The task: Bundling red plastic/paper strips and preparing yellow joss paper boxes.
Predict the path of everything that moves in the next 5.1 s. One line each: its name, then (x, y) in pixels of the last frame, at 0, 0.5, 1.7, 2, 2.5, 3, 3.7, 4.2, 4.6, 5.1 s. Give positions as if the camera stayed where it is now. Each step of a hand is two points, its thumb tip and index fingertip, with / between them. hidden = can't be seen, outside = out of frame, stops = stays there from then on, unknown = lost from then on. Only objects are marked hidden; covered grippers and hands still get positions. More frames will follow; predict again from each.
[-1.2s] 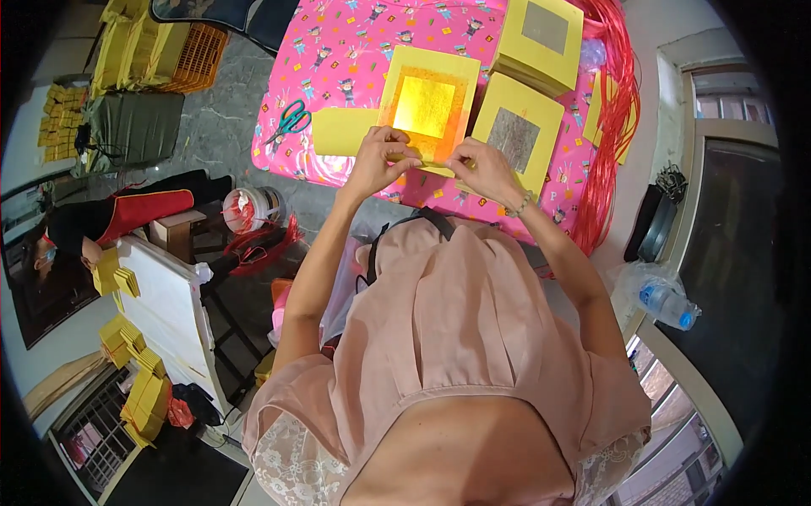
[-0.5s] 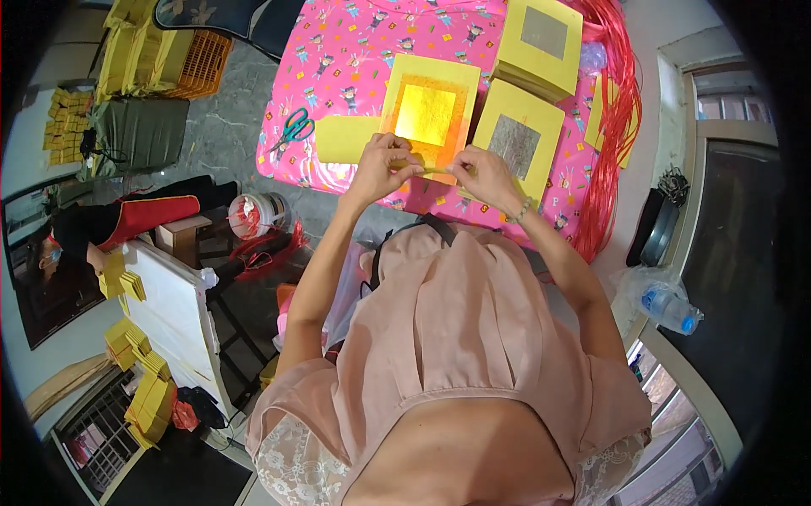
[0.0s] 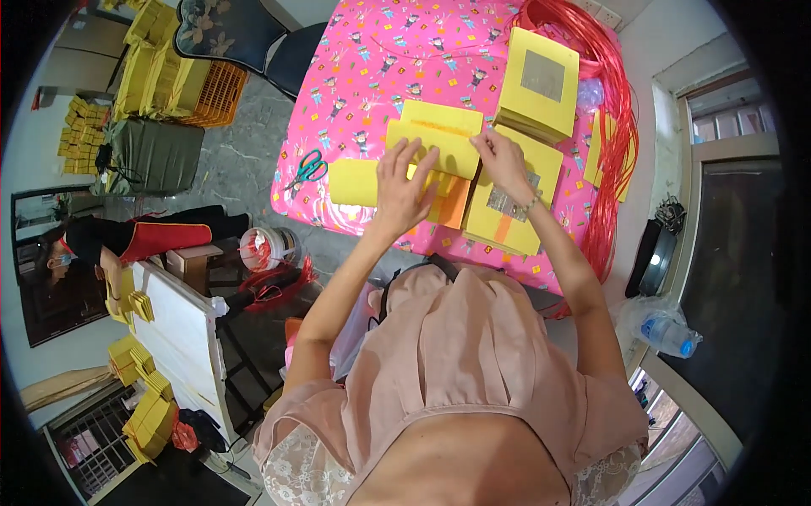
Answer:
yellow joss paper sheet with gold foil: (435, 142) (435, 130) (435, 133) (434, 132) (440, 129) (442, 133) (440, 131) (429, 133) (338, 181) (363, 185)
left hand: (432, 184)/(436, 149) (454, 181)/(454, 147) unknown
right hand: (474, 140)/(480, 146) (469, 112)/(477, 107) (443, 119)/(445, 108) (444, 118)/(444, 106) (458, 156)/(459, 150) (460, 163)/(464, 159) (457, 169)/(462, 153) (447, 167)/(448, 155) (465, 188)/(463, 171) (472, 201)/(470, 183)

